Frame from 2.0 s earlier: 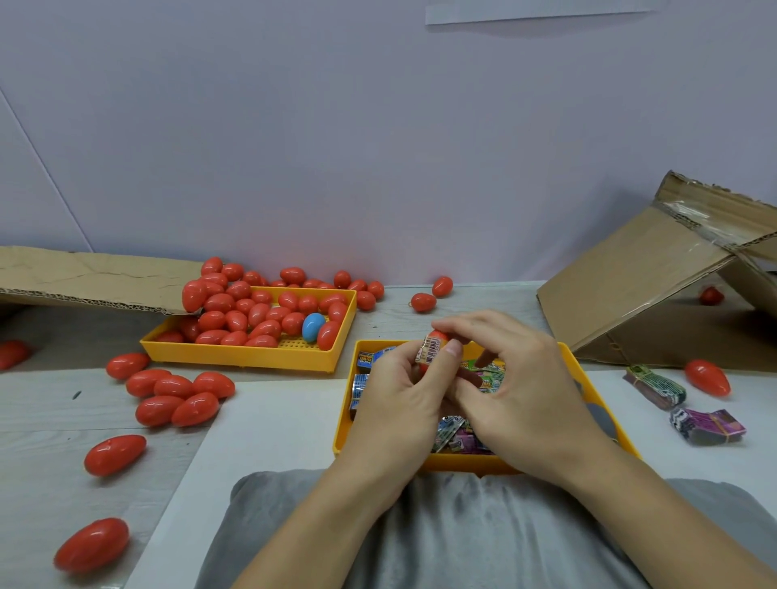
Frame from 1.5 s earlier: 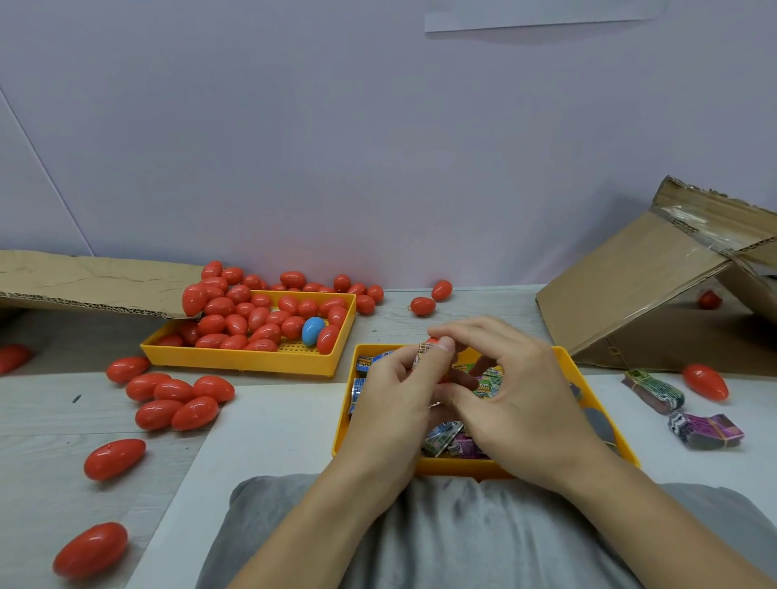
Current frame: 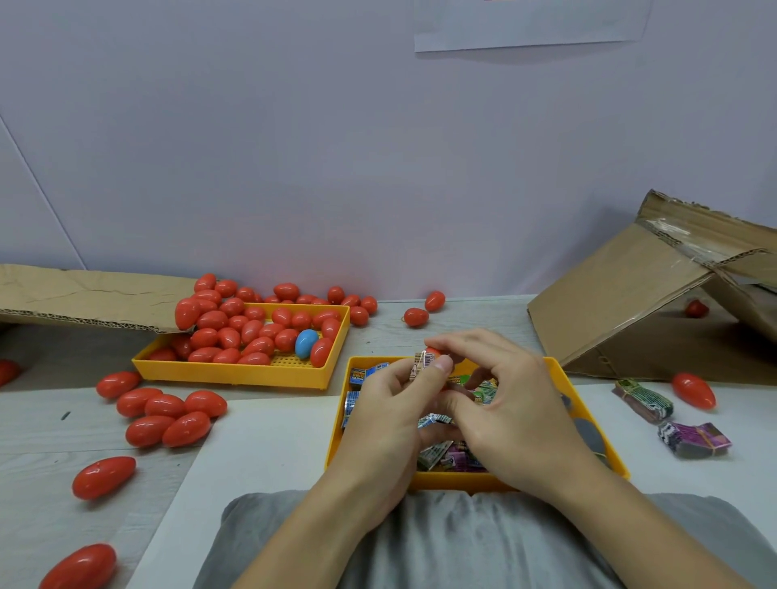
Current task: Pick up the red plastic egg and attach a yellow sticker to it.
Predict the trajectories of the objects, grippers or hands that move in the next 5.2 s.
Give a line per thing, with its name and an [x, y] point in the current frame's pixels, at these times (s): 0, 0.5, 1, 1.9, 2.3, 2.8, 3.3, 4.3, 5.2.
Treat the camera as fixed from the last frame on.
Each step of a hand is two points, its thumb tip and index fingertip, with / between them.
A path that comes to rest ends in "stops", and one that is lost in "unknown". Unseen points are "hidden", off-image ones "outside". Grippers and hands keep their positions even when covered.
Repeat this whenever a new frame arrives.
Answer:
red plastic egg with yellow sticker: [429, 363] [430, 365] [433, 372] [438, 367] [431, 363] [434, 369] [438, 355] [440, 365] [447, 363]
left hand: [453, 357]/[464, 373] [453, 355]/[472, 374] [444, 353]/[471, 370] [435, 346]/[456, 363] [415, 351]/[465, 368] [429, 353]/[466, 365] [431, 356]/[444, 349] [427, 346]/[468, 378] [438, 351]/[449, 369]
right hand: [435, 388]/[418, 342] [438, 389]/[417, 342] [431, 394]/[414, 342] [430, 388]/[421, 337] [421, 388]/[419, 336] [417, 392]/[421, 339] [436, 378]/[424, 332] stops

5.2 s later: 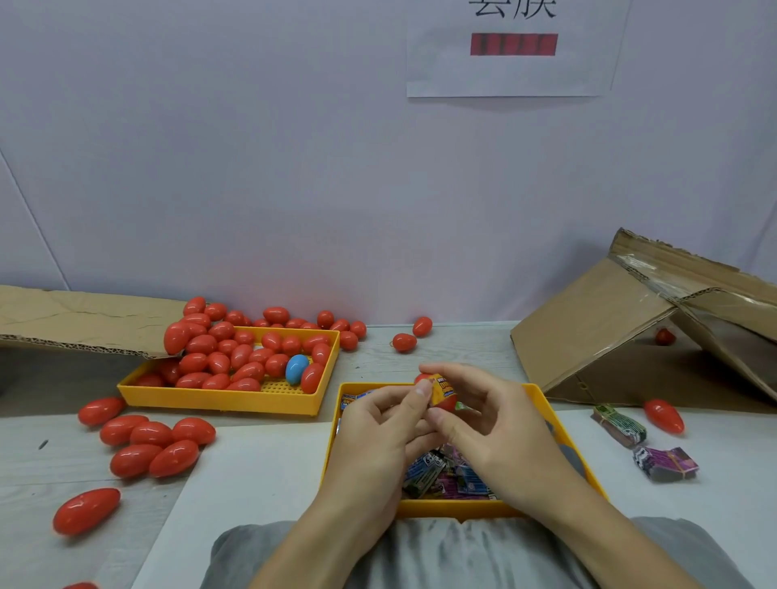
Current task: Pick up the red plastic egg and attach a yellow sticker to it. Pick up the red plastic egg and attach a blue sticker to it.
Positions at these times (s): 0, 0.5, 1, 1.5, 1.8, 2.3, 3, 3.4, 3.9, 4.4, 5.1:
red plastic egg with yellow sticker: [437, 391] [504, 296] [757, 269] hidden hidden hidden hidden hidden hidden hidden hidden
red plastic egg: [404, 342] [404, 342] [404, 342] [404, 342] [396, 337] [384, 338] [415, 372] [420, 390] [422, 392] [429, 388] [428, 386]
left hand: [429, 380]/[439, 396] [400, 376]/[424, 382] [406, 375]/[435, 386] [410, 380]/[435, 403] [401, 380]/[426, 399] [380, 368]/[388, 367] [426, 381]/[413, 355] [447, 407]/[434, 361] [444, 413]/[435, 363] [452, 409]/[439, 359] [444, 406]/[441, 355]
right hand: [426, 408]/[415, 365] [503, 293]/[496, 290] [513, 315]/[501, 308] [411, 330]/[413, 321] [382, 340]/[390, 331] [388, 329]/[379, 325] [424, 381]/[406, 359] [433, 379]/[391, 389] [428, 380]/[388, 386] [437, 374]/[392, 381] [429, 386]/[394, 370]

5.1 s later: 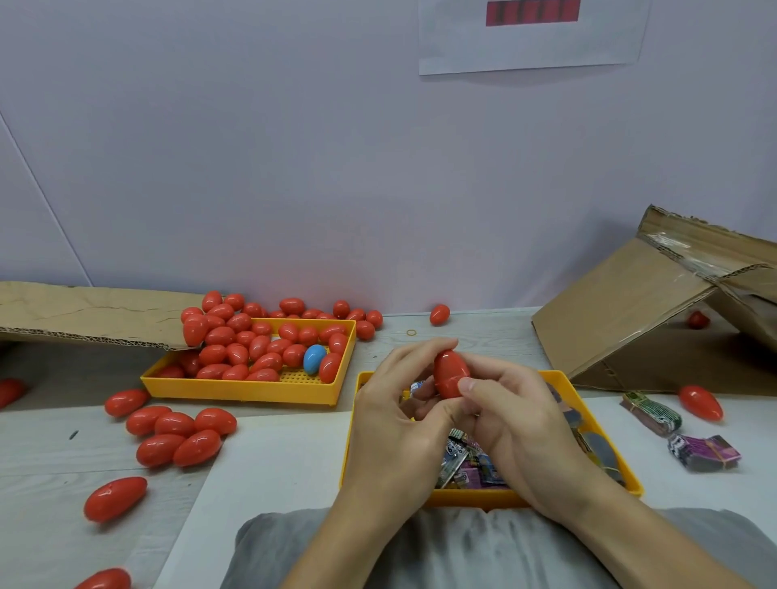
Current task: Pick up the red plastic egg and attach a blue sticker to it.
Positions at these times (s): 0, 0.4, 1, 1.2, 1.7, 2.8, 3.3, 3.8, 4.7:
red plastic egg: [450, 374] [439, 366] [388, 378] [382, 377] [390, 381] [395, 402] [401, 405] [407, 408] [408, 410]
blue sticker sleeve: hidden [437, 455] [437, 455] [437, 455] [442, 437] [452, 380] [449, 378] [466, 371] [461, 391]
left hand: [466, 395]/[463, 342] [449, 384]/[446, 328] [378, 360]/[401, 352] [378, 357]/[396, 352] [387, 359]/[404, 354] [439, 373]/[441, 374] [454, 376]/[451, 397] [462, 384]/[457, 395] [443, 386]/[460, 384]
right hand: [451, 374]/[414, 358] [445, 371]/[428, 346] [485, 380]/[467, 376] [445, 420]/[445, 417] [442, 423]/[453, 430] [450, 377]/[444, 384] [449, 376]/[447, 382] [466, 367]/[456, 387] [456, 370]/[457, 410]

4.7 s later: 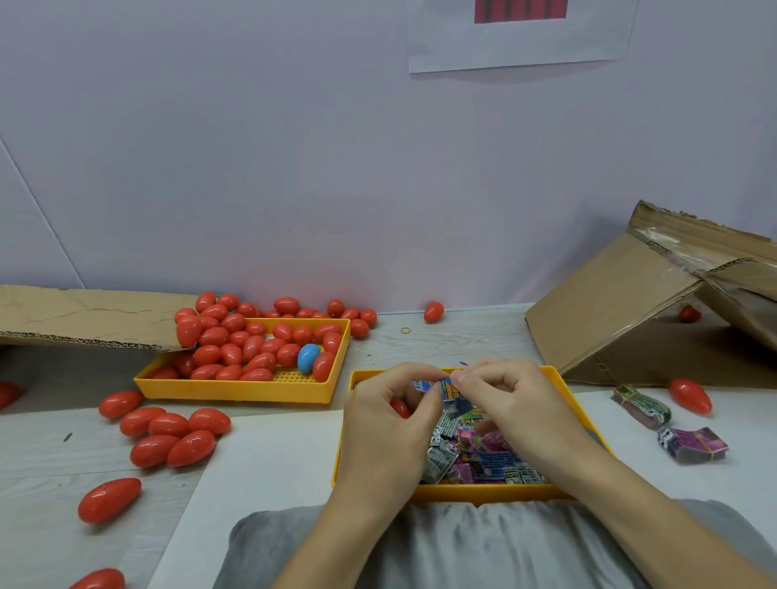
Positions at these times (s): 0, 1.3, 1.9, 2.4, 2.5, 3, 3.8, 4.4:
red plastic egg: [399, 407] [415, 416] [434, 379] stops
blue sticker sleeve: [448, 387] [470, 364] [465, 362] [450, 362] [447, 361] [443, 370] [455, 375] [450, 378]
left hand: [434, 383]/[450, 381] [412, 391]/[419, 348] [431, 361]/[427, 351] [435, 370]/[434, 364] [439, 374]/[430, 362] [444, 389]/[414, 351] [451, 383]/[431, 355] [447, 399]/[421, 356]
right hand: [447, 367]/[448, 406] [475, 343]/[470, 359] [472, 349]/[467, 356] [457, 359]/[451, 359] [455, 362]/[451, 358] [452, 377]/[448, 363] [455, 359]/[454, 367] [452, 362]/[452, 370]

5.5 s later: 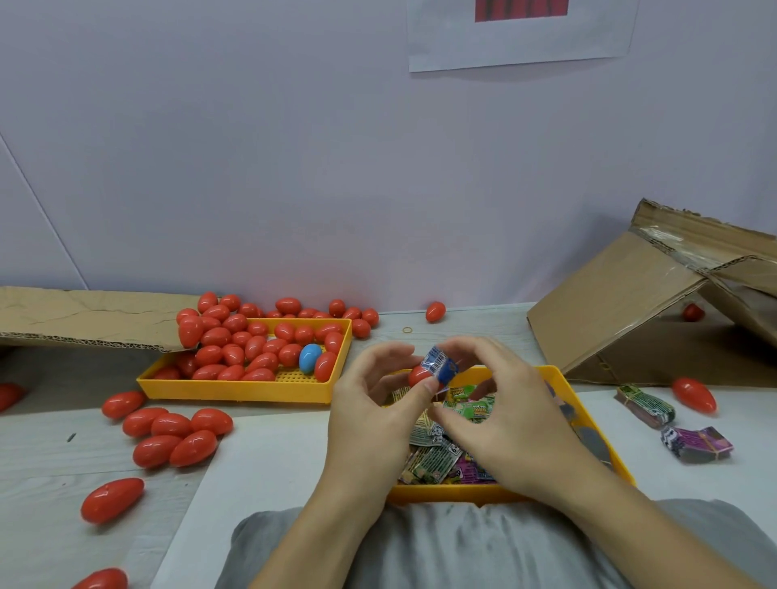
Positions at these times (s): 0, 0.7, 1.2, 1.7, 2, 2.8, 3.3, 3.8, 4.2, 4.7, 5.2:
left hand: [437, 381]/[419, 351] [448, 384]/[413, 356] [443, 377]/[417, 354] [435, 371]/[449, 383] [428, 360]/[446, 378] [433, 361]/[459, 383] [418, 351]/[457, 386] [434, 358]/[458, 400] [423, 350]/[461, 392] [421, 355]/[461, 386] [420, 351]/[468, 374]
right hand: [426, 406]/[430, 350] [419, 406]/[420, 341] [420, 407]/[419, 338] [426, 413]/[419, 344] [420, 408]/[422, 340] [421, 410]/[417, 340] [412, 407]/[416, 356] [410, 411]/[407, 369] [418, 404]/[415, 359] stops

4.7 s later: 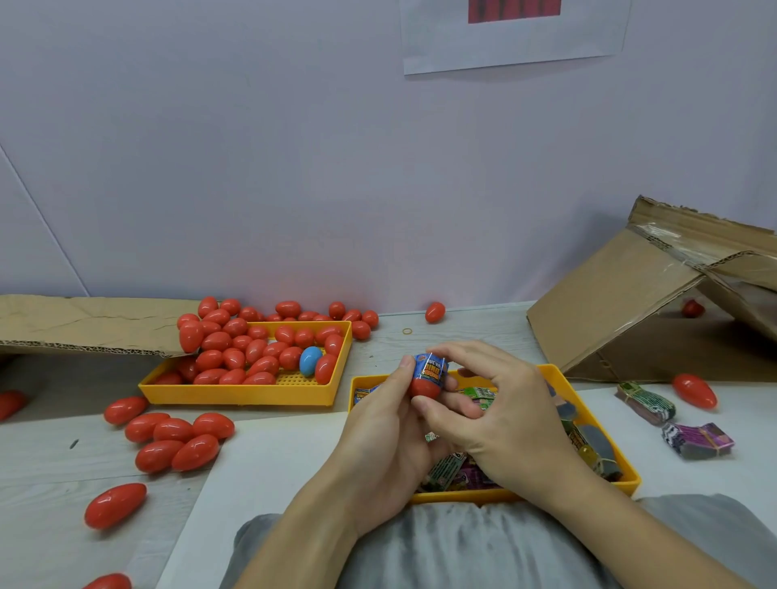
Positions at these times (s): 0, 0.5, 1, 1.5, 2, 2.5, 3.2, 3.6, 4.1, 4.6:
left hand: [419, 356]/[459, 386] [418, 352]/[467, 374] [410, 354]/[456, 388] [423, 356]/[463, 379] [416, 355]/[458, 379] [414, 357]/[454, 387] [416, 356]/[459, 379] [440, 365]/[460, 399] [440, 360]/[455, 398] [418, 362]/[459, 390]
right hand: [416, 400]/[419, 356] [419, 404]/[418, 359] [417, 401]/[418, 357] [417, 404]/[414, 364] [418, 401]/[419, 361] [421, 394]/[425, 355] [417, 394]/[422, 357] [426, 403]/[422, 373] [424, 403]/[427, 374] [410, 408]/[414, 357]

